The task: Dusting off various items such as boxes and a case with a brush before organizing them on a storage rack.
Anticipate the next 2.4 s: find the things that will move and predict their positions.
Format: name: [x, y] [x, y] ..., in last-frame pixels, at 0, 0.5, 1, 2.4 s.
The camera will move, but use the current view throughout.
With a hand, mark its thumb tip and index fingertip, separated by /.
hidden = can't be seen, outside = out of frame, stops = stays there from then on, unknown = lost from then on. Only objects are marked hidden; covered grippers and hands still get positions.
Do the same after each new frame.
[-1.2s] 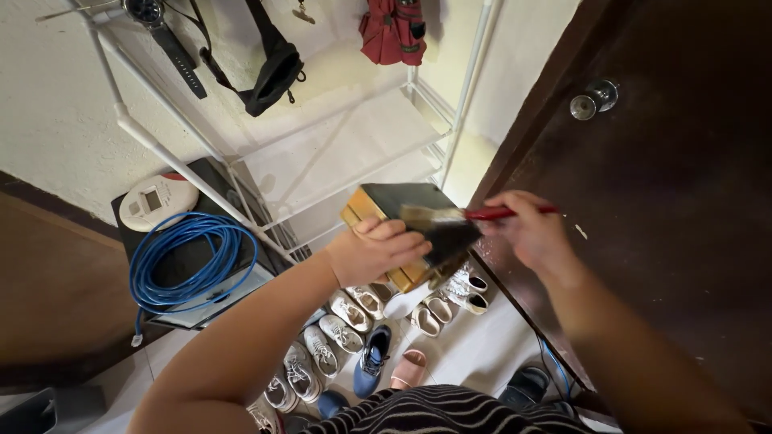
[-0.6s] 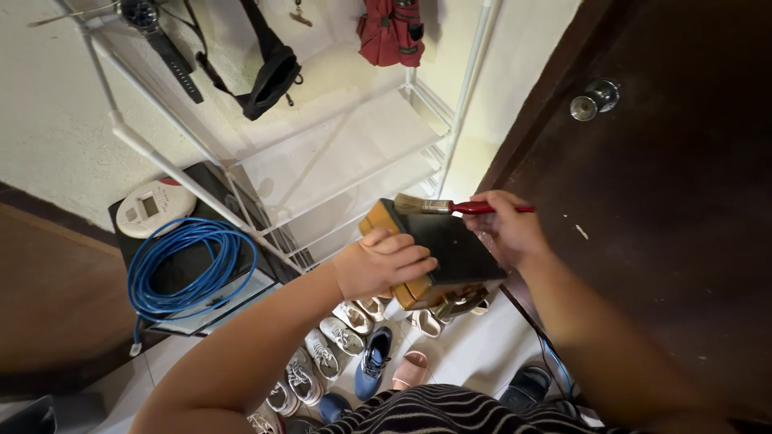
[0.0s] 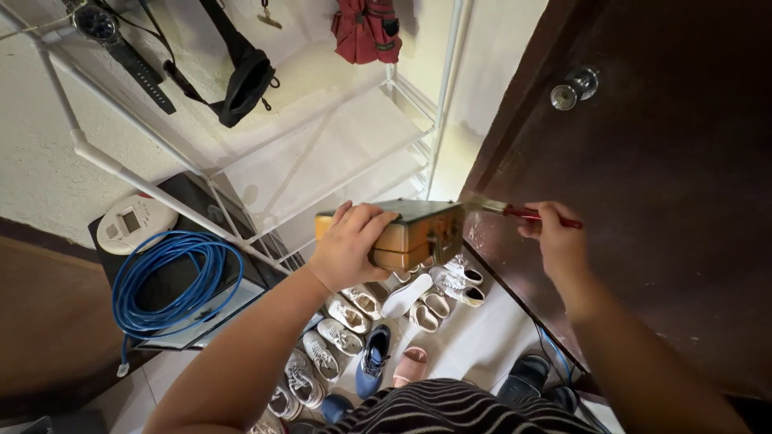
tan and black carrying case: [393, 234] [397, 229] [418, 219] [381, 193]
red-handled paintbrush: [516, 211] [487, 196] [406, 228] [455, 218]
left hand: [384, 272]/[394, 213] [359, 223]/[333, 206] [359, 227]/[349, 234] [323, 231]/[347, 220]
right hand: [538, 207]/[522, 209] [510, 206]/[495, 204] [426, 232]/[419, 227] [473, 211]/[461, 215]

